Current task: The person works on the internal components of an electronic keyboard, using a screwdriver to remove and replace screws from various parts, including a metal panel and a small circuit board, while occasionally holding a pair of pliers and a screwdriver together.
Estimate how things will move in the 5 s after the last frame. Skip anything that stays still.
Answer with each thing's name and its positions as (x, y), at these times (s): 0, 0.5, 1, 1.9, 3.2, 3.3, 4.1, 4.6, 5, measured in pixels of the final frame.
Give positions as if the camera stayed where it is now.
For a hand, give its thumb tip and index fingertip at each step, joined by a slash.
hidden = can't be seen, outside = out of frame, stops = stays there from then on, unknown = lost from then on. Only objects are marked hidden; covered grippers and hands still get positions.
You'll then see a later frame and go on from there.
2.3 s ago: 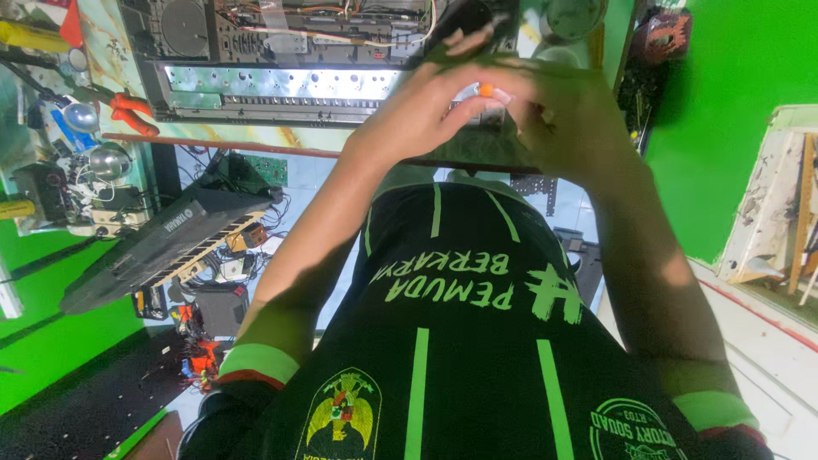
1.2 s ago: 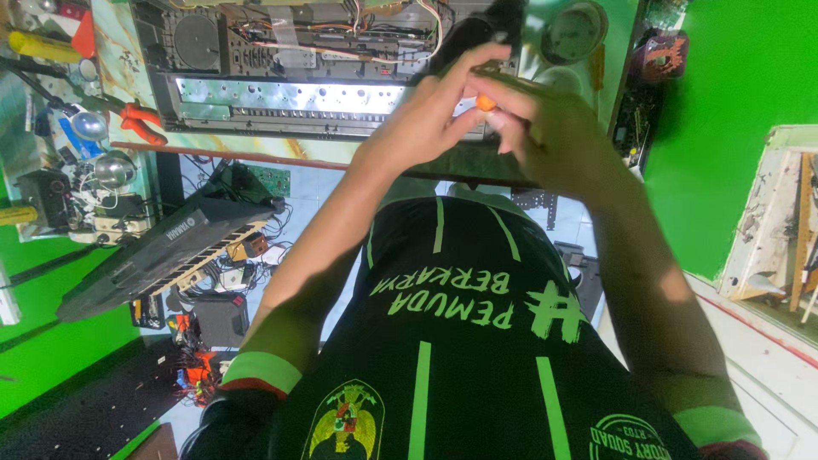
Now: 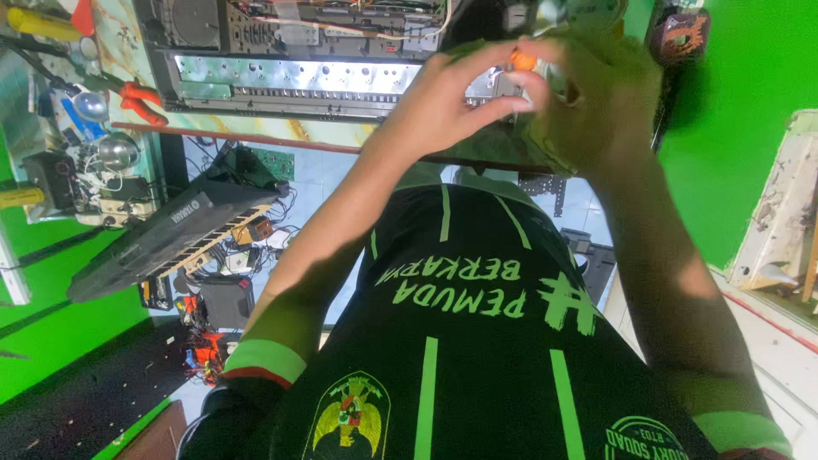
long screwdriver with orange and black handle: (523, 61) (513, 60) (510, 68) (410, 63) (353, 140) (354, 138) (384, 149) stops
left hand: (521, 89)/(526, 36) (511, 76)/(518, 49) (509, 81)/(517, 48) (427, 65)/(437, 56) (325, 141)/(354, 160) (328, 144)/(350, 153) (387, 156)/(397, 151) (383, 160)/(391, 155) (388, 162)/(393, 153)
right hand: (517, 70)/(530, 49) (517, 67)/(507, 41) (517, 70)/(512, 51) (493, 126)/(497, 114) (433, 168)/(433, 160) (434, 169)/(435, 162) (432, 151)/(435, 144) (426, 149)/(430, 144) (392, 167)/(402, 162)

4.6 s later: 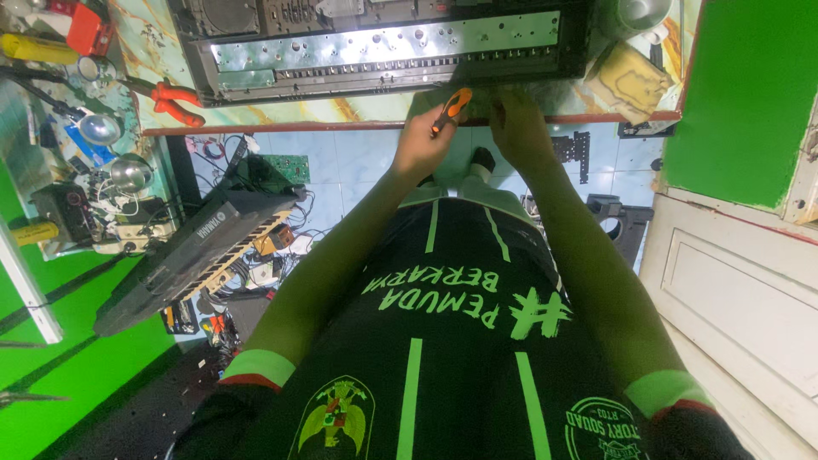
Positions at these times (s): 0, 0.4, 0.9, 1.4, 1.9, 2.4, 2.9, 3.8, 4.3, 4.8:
long screwdriver with orange and black handle: (450, 112) (456, 109) (460, 108) (496, 61) (484, 46) (468, 16) outside outside outside outside
left hand: (453, 124)/(460, 119) (463, 124)/(464, 115) (470, 125)/(466, 127) (509, 79)/(518, 68) (496, 58)/(502, 55) (470, 55)/(481, 35) outside/(487, 3) outside (492, 10)/outside (503, 25)/(502, 3)
right hand: (493, 108)/(496, 102) (479, 123)/(489, 116) (490, 127)/(489, 113) (522, 67)/(523, 62) (510, 45)/(511, 44) (508, 30)/(510, 26) (492, 73)/(498, 64) (490, 75)/(480, 60) (506, 19)/(494, 19) (518, 17)/(503, 18)

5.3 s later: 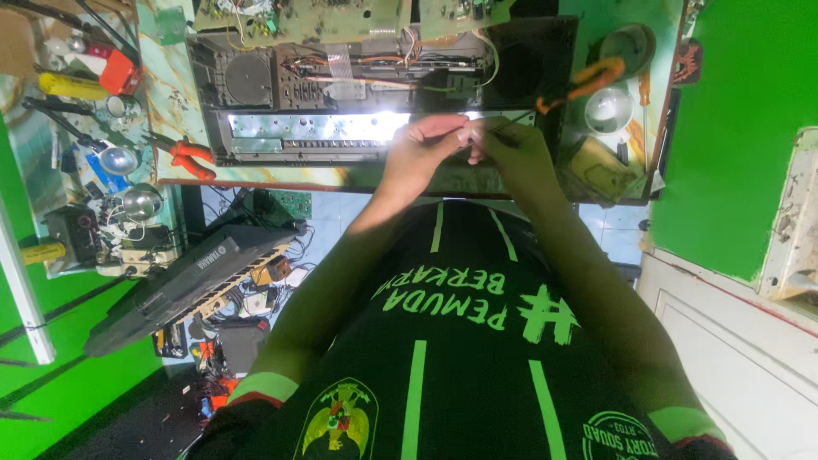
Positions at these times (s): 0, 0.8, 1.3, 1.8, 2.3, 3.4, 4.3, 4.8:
long screwdriver with orange and black handle: (569, 92) (603, 158) (613, 190) (619, 231) (605, 250) (642, 211) (660, 215) (612, 215)
left hand: (464, 133)/(465, 118) (439, 119)/(443, 113) (446, 115)/(454, 106) (460, 114)/(470, 104) (449, 99)/(467, 94) (481, 128)/(489, 106) (500, 130)/(512, 94) (469, 132)/(475, 106)
right hand: (477, 131)/(467, 127) (508, 129)/(511, 124) (511, 143)/(510, 129) (484, 132)/(485, 121) (488, 129)/(491, 116) (505, 125)/(510, 118) (533, 132)/(536, 123) (518, 136)/(525, 131)

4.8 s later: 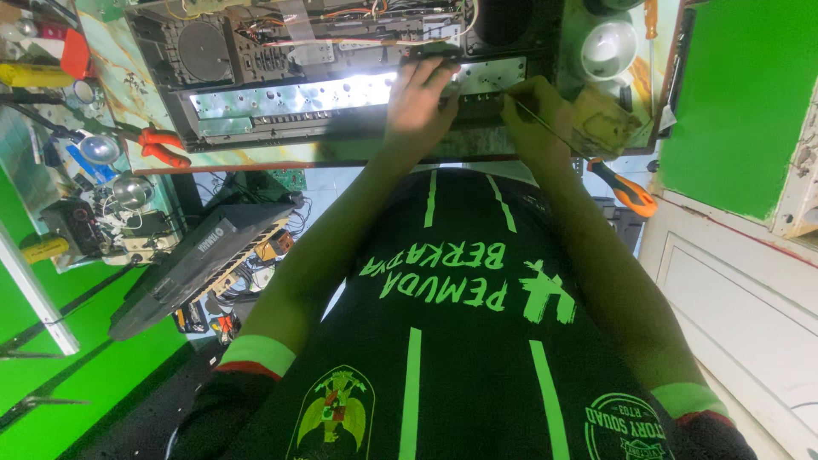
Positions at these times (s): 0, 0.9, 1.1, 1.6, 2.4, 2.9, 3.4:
long screwdriver with orange and black handle: (611, 180) (572, 167) (565, 167) (560, 165) (551, 146) (555, 142) (548, 119)
right hand: (505, 99)/(512, 92) (480, 93)/(487, 85) (480, 89)/(486, 83) (476, 87)/(482, 81) (473, 79)/(477, 74) (474, 78)/(479, 74) (467, 80)/(477, 75)

